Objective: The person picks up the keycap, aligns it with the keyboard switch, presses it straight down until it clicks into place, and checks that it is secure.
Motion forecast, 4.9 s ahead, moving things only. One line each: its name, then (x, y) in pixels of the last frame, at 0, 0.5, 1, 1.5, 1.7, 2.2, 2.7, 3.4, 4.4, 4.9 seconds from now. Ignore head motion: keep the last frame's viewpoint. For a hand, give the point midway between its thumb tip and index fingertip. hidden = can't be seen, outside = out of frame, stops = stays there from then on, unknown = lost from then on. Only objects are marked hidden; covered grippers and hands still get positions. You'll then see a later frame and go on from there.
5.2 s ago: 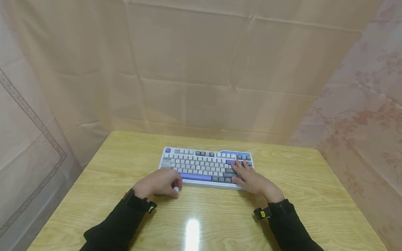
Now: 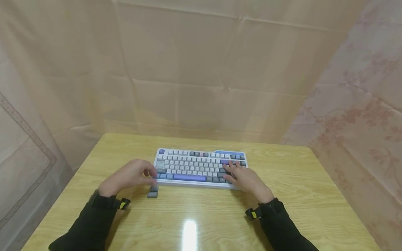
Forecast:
gray keycap: (155, 188) (155, 188) (155, 187) (155, 187) (155, 187) (155, 187) (153, 189) (156, 170) (158, 159) (160, 162)
left hand: (157, 182) (158, 189) (158, 190) (158, 190) (157, 190) (156, 189) (156, 191) (163, 175) (162, 160) (163, 162)

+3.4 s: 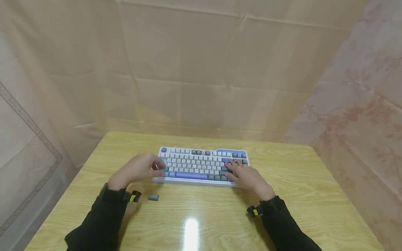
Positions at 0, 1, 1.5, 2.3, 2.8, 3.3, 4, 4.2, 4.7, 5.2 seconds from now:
gray keycap: (158, 168) (161, 158) (163, 160) stops
left hand: (165, 173) (165, 159) (165, 161) stops

